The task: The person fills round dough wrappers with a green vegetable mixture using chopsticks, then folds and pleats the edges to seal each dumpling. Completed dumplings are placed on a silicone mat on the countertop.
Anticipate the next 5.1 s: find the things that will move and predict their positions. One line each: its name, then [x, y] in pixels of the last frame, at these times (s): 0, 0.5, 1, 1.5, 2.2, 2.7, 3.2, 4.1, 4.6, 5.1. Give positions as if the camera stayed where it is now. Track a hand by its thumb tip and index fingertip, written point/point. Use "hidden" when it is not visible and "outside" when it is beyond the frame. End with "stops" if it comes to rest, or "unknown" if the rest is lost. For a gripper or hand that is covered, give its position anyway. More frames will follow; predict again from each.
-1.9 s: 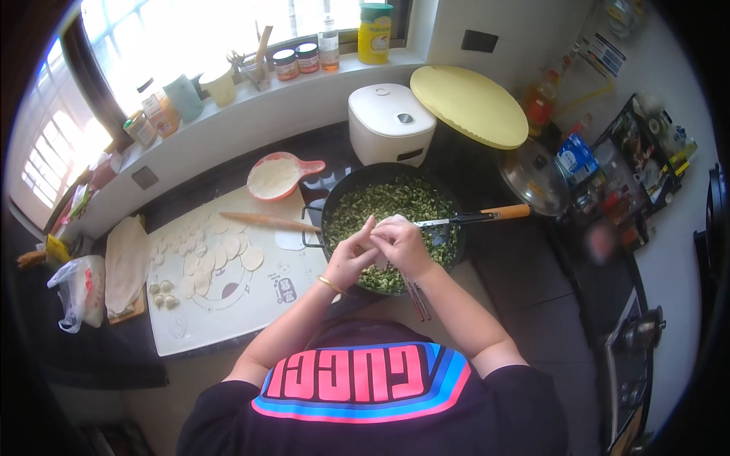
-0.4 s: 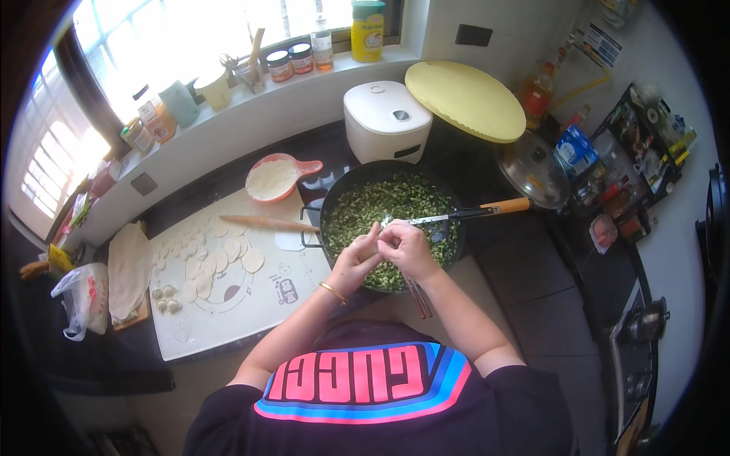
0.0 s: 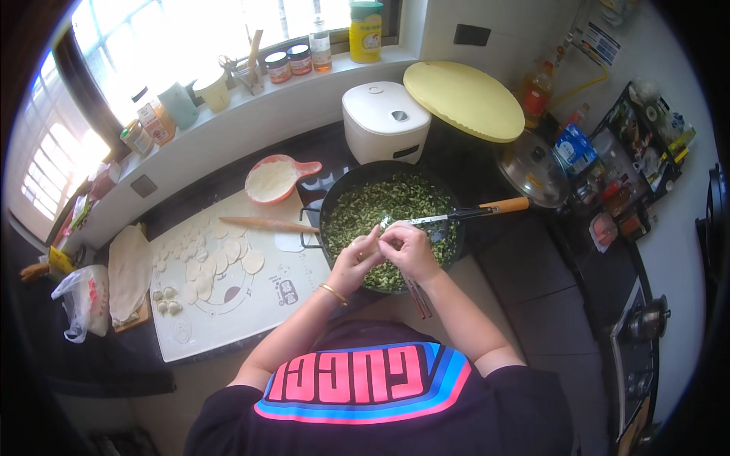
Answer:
pleated dumpling: [375, 249] [378, 248] [382, 250] [388, 260] [367, 275] [216, 315] [171, 323] stops
dough wrapper made into a dumpling: hidden hidden hidden hidden hidden [192, 292] [192, 292] [202, 291] [199, 277] [311, 269]
left hand: [380, 256]/[379, 227] [386, 260]/[383, 227] [388, 262]/[384, 230] [377, 242]/[392, 236] [355, 253]/[370, 254] [224, 320]/[221, 312] [180, 329]/[176, 318] [205, 296]/[195, 282] [195, 278]/[198, 273] [287, 264]/[305, 249]
right hand: [382, 243]/[384, 240] [384, 241]/[385, 240] [390, 241]/[390, 240] [397, 243]/[397, 242] [408, 243]/[412, 246] [312, 296]/[313, 293] [263, 315]/[253, 290] [259, 308]/[255, 282] [408, 262]/[398, 256] [416, 274]/[411, 269]

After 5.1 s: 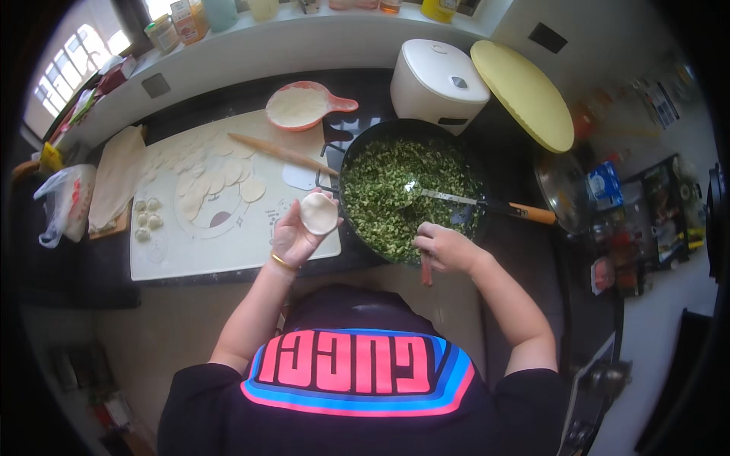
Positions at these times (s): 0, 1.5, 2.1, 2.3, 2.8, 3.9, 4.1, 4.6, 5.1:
dough wrapper made into a dumpling: [318, 213] [358, 197] [385, 180] [383, 183] [386, 191] stops
pair of brown chopsticks: [427, 258] [453, 196] [421, 230] [441, 216] [466, 205] [463, 198] [463, 196] stops
left hand: [291, 200]/[317, 189] [335, 167]/[366, 179] [360, 150]/[393, 160] [359, 155]/[393, 164] [360, 159]/[394, 174] [369, 160]/[403, 178] stops
right hand: [428, 253]/[425, 246] [459, 189]/[453, 189] [420, 237]/[421, 230] [444, 220]/[444, 212] [475, 202]/[467, 200] [482, 190]/[474, 195] [487, 188]/[479, 193] [488, 186]/[479, 189] [481, 185]/[473, 190]

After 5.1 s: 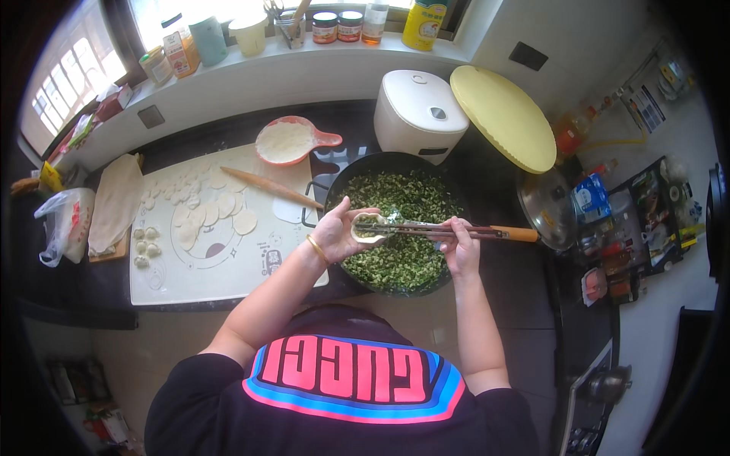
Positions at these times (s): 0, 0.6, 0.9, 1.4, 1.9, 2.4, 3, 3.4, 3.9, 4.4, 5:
dough wrapper made into a dumpling: [367, 228] [350, 227] [357, 230] [366, 239] [367, 235] [384, 231] [384, 234] [383, 236] [385, 237] [383, 236] [380, 225]
pair of brown chopsticks: [433, 230] [417, 269] [396, 292] stops
left hand: [345, 196]/[379, 210] [334, 201]/[359, 212] [340, 203]/[369, 215] [371, 254]/[380, 221] [374, 249]/[383, 209] [370, 227]/[380, 219] [373, 230]/[384, 221] [374, 234]/[385, 222] [379, 239]/[389, 224] [385, 250]/[387, 209] [389, 244]/[387, 204]
right hand: [457, 219]/[449, 224] [417, 268]/[417, 266] [393, 273]/[389, 262] [378, 244]/[382, 238] [380, 237]/[383, 233] [394, 239]/[397, 226] [396, 242]/[399, 235] [398, 241]/[400, 235] [399, 240]/[401, 232] [398, 236]/[401, 232] [394, 229]/[396, 225]

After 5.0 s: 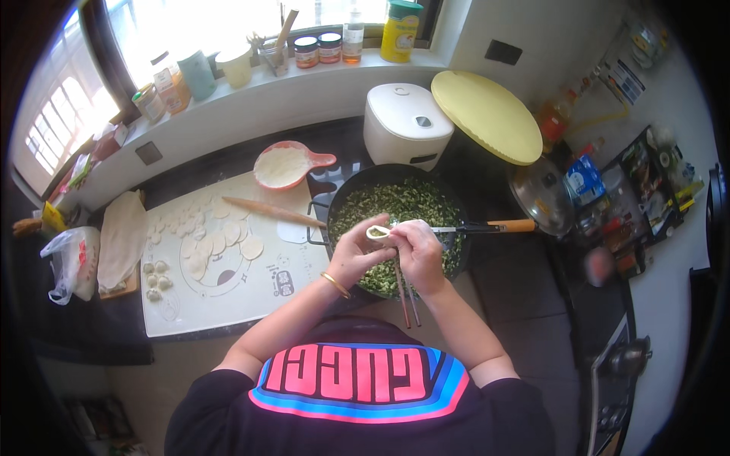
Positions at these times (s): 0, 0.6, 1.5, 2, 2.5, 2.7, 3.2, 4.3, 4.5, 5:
dough wrapper made into a dumpling: [380, 235] [377, 237] [374, 241] [373, 244] [375, 246] [377, 250] [378, 251] [375, 255] stops
left hand: [390, 252]/[384, 215] [384, 250]/[387, 229] [383, 253]/[385, 221] [381, 254]/[382, 243] [379, 258]/[368, 212] [381, 258]/[369, 214] [382, 260]/[373, 219] [379, 265]/[370, 228] [384, 269]/[377, 232] [385, 271]/[380, 236]
right hand: [394, 237]/[395, 233] [388, 238]/[387, 230] [381, 239]/[381, 232] [377, 241]/[379, 238] [378, 240]/[379, 236] [377, 242]/[376, 237] [376, 245]/[378, 241] [381, 252]/[385, 251] stops

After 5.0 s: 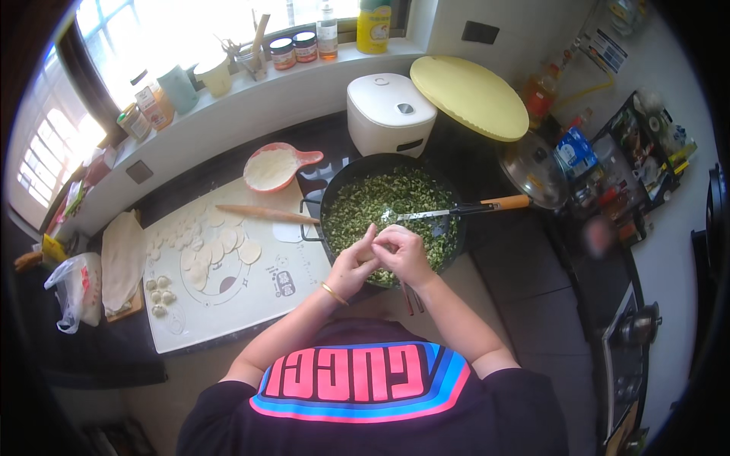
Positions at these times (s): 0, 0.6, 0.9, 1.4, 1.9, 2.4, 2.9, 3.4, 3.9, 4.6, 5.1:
dough wrapper made into a dumpling: [372, 251] [377, 251] [379, 252] [381, 249] [396, 249] [410, 247] [380, 262] [218, 309] [191, 316] [160, 323] [151, 319]
left hand: [380, 261]/[373, 227] [384, 259]/[379, 228] [388, 261]/[383, 229] [384, 257]/[382, 230] [396, 255]/[393, 229] [411, 254]/[408, 228] [385, 258]/[386, 244] [227, 307]/[227, 298] [200, 316]/[195, 306] [172, 329]/[166, 316] [160, 305]/[158, 301]
right hand: [377, 245]/[378, 242] [386, 247]/[388, 246] [385, 246]/[386, 244] [391, 245]/[392, 245] [399, 243]/[400, 243] [412, 238]/[412, 237] [392, 249]/[390, 249] [314, 288]/[316, 288] [284, 297]/[290, 296] [279, 294]/[284, 297] [278, 295]/[282, 297]

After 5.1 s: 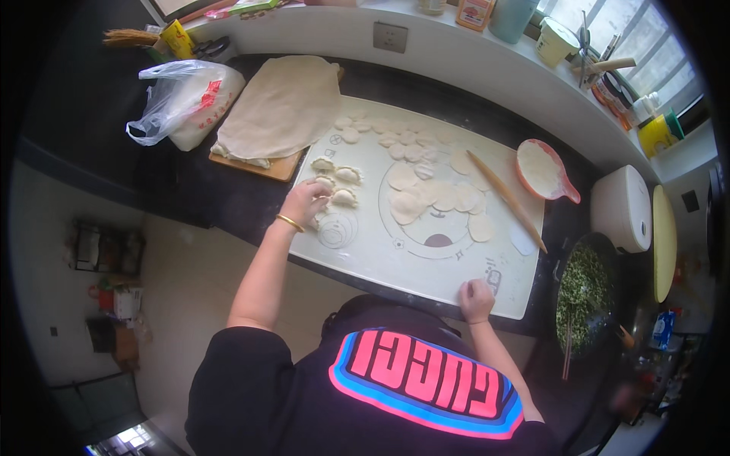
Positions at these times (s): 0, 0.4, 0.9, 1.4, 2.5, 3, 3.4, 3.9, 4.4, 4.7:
dough wrapper made into a dumpling: [314, 219] [310, 219] [338, 227] [326, 226] [315, 222] [312, 219] [305, 219] stops
left hand: [324, 200]/[324, 195] [314, 221]/[316, 213] [346, 229]/[345, 222] [333, 232]/[332, 220] [324, 232]/[320, 218] [323, 224]/[313, 206] [322, 224]/[288, 200] [398, 215]/[384, 190] [402, 208]/[391, 188] [401, 209]/[393, 195]

